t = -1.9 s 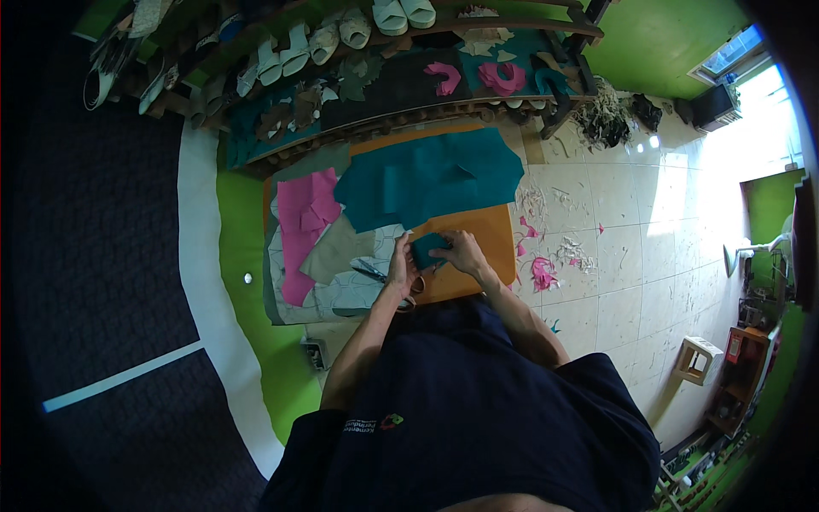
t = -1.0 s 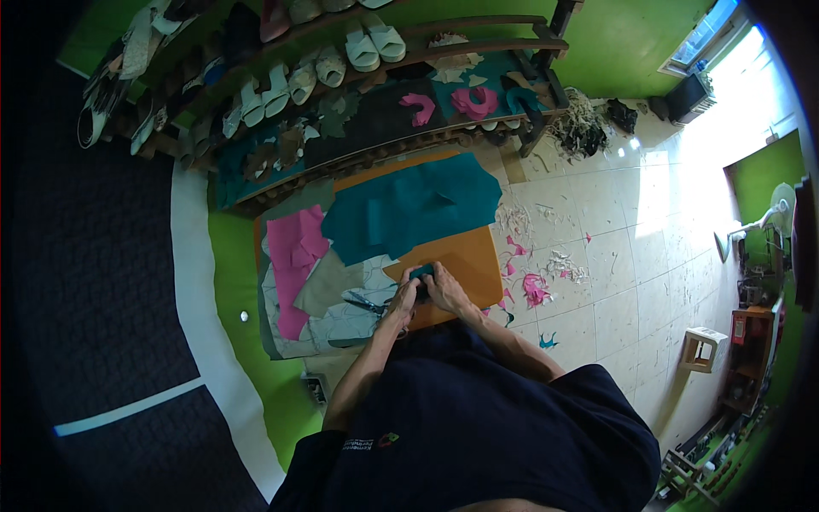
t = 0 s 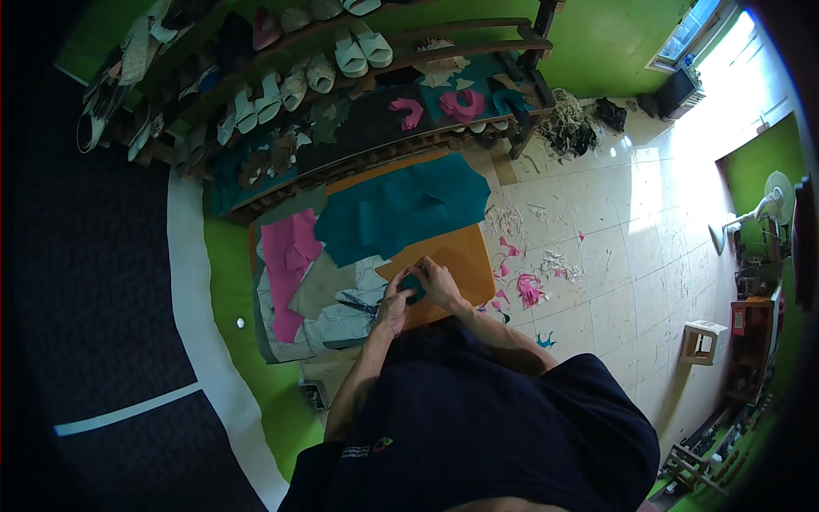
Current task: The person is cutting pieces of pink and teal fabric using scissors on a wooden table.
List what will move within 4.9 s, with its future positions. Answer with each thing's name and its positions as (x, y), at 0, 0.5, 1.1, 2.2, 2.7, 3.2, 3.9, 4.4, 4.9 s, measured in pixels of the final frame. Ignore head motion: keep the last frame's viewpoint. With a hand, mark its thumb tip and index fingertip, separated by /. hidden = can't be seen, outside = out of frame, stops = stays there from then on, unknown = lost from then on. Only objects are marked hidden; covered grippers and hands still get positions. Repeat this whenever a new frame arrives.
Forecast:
stack of small teal fabric pieces: (412, 288) (416, 294) (413, 304) (517, 104) hidden hidden hidden hidden hidden
left hand: (412, 289)/(406, 268) (409, 298)/(399, 280) (407, 310)/(398, 291) (453, 266)/(445, 264) (458, 266)/(452, 267) (459, 267)/(452, 268) (359, 305)/(355, 302) (288, 279)/(281, 281) (286, 263)/(284, 266)
right hand: (414, 268)/(419, 268) (417, 293)/(421, 287) (421, 308)/(422, 304) (504, 95)/(508, 97) (494, 89)/(494, 81) (477, 102)/(476, 98) (437, 214)/(436, 208) (442, 255)/(456, 242) (439, 232)/(449, 223)

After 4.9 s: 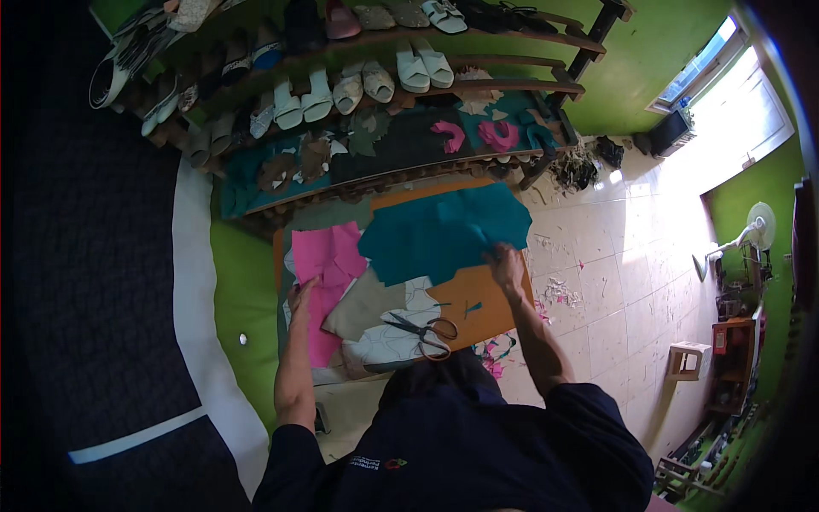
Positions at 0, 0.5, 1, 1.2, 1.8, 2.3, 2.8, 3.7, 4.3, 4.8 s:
large metal scissors: (422, 332) (422, 331) (427, 331) (427, 332) (446, 306) stops
large pink fabric sheet: (322, 275) (327, 279) (286, 290) (290, 302) (301, 309) (298, 307) (297, 305) (302, 308) (286, 309) (285, 311)
stack of small pink fabric pieces: (340, 270) (340, 270) (298, 282) (301, 288) (311, 304) (321, 278) (371, 295) (382, 314) (301, 343) (300, 339)
left hand: (314, 278)/(307, 281) (317, 282)/(306, 285) (281, 300)/(281, 291) (293, 314)/(295, 308) (301, 317)/(291, 317) (328, 282)/(310, 279) (371, 299)/(364, 275) (312, 334)/(300, 321) (291, 339)/(304, 327) (291, 338)/(299, 323)
right hand: (486, 255)/(496, 247) (433, 332)/(436, 324) (442, 345)/(440, 327) (440, 345)/(441, 326) (457, 320)/(463, 300) (458, 322)/(458, 306) (416, 302)/(423, 281) (398, 315)/(391, 305) (318, 339)/(318, 330) (329, 330)/(331, 319)

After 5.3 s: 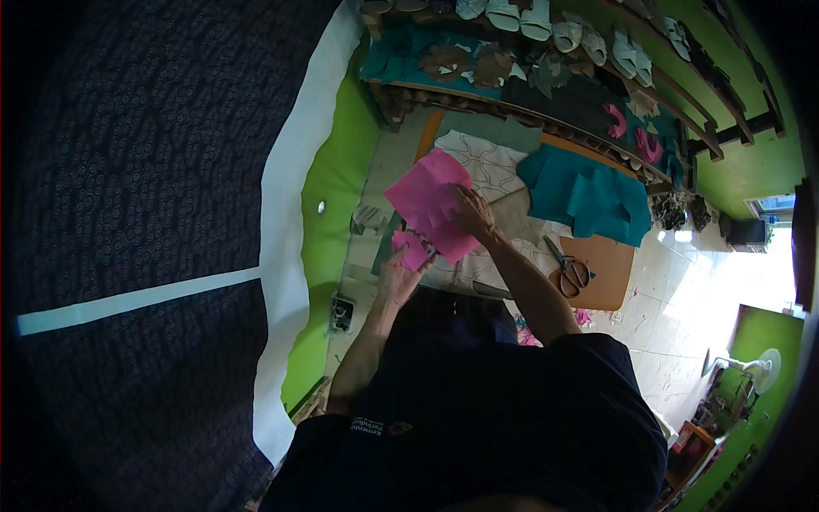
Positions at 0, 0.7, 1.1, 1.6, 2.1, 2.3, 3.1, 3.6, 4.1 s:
stack of small pink fabric pieces: (411, 250) (456, 225) (479, 227) (475, 229) (473, 226) (472, 226) (486, 223) (481, 229) (488, 229)
left hand: (405, 245)/(412, 231) (439, 216)/(449, 208) (465, 211)/(482, 208) (454, 201)/(483, 206) (453, 204)/(475, 206) (451, 204)/(474, 202) (474, 218)/(481, 211) (466, 215)/(479, 206) (471, 213)/(489, 206)
right hand: (452, 209)/(452, 190) (470, 216)/(467, 212) (492, 228)/(502, 220) (480, 229)/(487, 208) (476, 229)/(481, 205) (479, 225)/(486, 204) (509, 220)/(509, 217) (517, 219)/(511, 212) (497, 224)/(499, 216)

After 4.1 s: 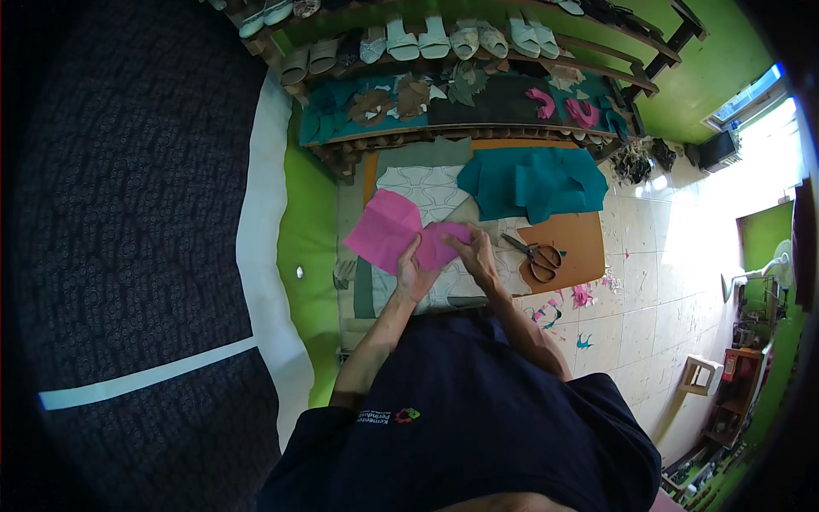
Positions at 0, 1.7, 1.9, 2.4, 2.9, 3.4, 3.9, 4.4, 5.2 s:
left hand: (419, 235)/(434, 224) (417, 228)/(436, 224) (412, 229)/(435, 223) (401, 233)/(428, 229) (422, 228)/(449, 233) (425, 231)/(447, 233) (424, 227)/(438, 225) (426, 225)/(442, 226) (429, 231)/(443, 239)
right hand: (446, 238)/(448, 230) (446, 239)/(443, 229) (452, 240)/(446, 230) (445, 253)/(447, 222) (437, 264)/(439, 236) (444, 262)/(445, 233) (447, 254)/(447, 226) (445, 261)/(458, 218) (441, 262)/(449, 234)

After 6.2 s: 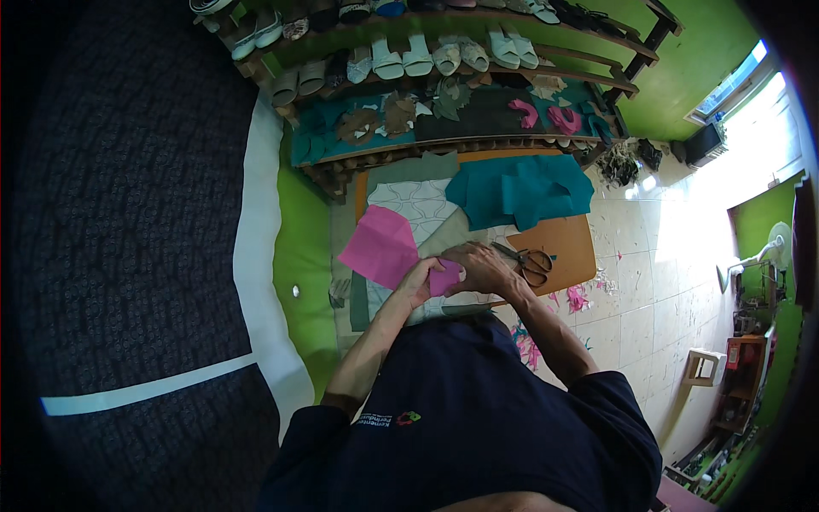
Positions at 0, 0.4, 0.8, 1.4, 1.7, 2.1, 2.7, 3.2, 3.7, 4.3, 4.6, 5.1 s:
large metal scissors: (521, 259) (521, 259) (521, 259) (514, 261) (512, 265) (500, 288) (521, 277) (514, 283) (505, 275) (516, 270) (547, 286) (541, 314)
large pink fabric sheet: (377, 247) (377, 247) (377, 247) (377, 247) (377, 247) (377, 247) (377, 247) (377, 247) (383, 247) (443, 168) (507, 229) (501, 256)
stack of small pink fabric pieces: (444, 276) (446, 266) (475, 261) (571, 226) stops
left hand: (442, 268)/(457, 265) (440, 258)/(449, 252) (466, 258)/(471, 249) (505, 249)/(495, 262) (504, 255)/(490, 262) (489, 279)/(471, 280) (516, 266)/(509, 261) (405, 285)/(380, 295) (395, 262)/(379, 252) (446, 166)/(414, 129) (503, 262)/(483, 228) (499, 298)/(491, 283)
right hand: (450, 298)/(443, 255) (455, 266)/(466, 240) (481, 268)/(482, 247) (576, 228)/(576, 216) (552, 244)/(548, 237) (527, 268)/(518, 259) (545, 286)/(536, 294) (522, 305)/(522, 302) (502, 300)/(508, 299) (506, 291)/(512, 291) (533, 303)/(533, 304) (539, 329)/(538, 343)

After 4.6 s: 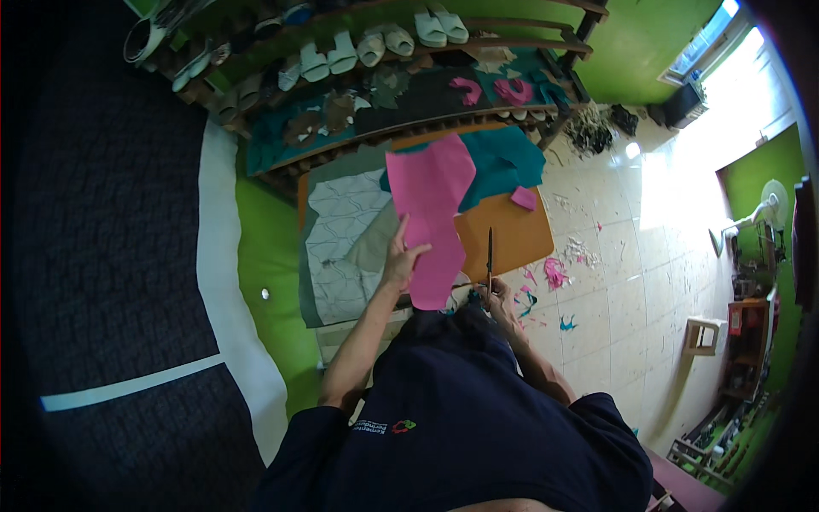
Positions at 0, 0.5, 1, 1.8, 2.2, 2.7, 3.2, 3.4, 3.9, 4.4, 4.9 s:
large metal scissors: (490, 266) (490, 295) (488, 288) (483, 283) (482, 280) (480, 274) (479, 269) (476, 266) (475, 259) (471, 246) (471, 244)
large pink fabric sheet: (430, 211) (443, 239) (446, 244) (449, 248) (449, 248) (450, 247) (451, 248) (451, 248) (448, 245) stops
left hand: (429, 247)/(409, 213) (444, 283)/(436, 268) (454, 280)/(447, 263) (459, 285)/(451, 266) (458, 284)/(450, 264) (456, 280)/(448, 263) (457, 282)/(449, 262) (457, 283)/(449, 262) (449, 275)/(444, 259) (446, 278)/(437, 253) (437, 269)/(431, 244)
right hand: (476, 286)/(480, 286) (488, 312)/(492, 326) (486, 298)/(487, 322) (477, 295)/(474, 308) (472, 300)/(476, 305) (474, 288)/(482, 308) (470, 280)/(475, 285) (468, 274)/(474, 284) (473, 270)/(478, 287) (473, 252)/(491, 271) (474, 246)/(492, 272)

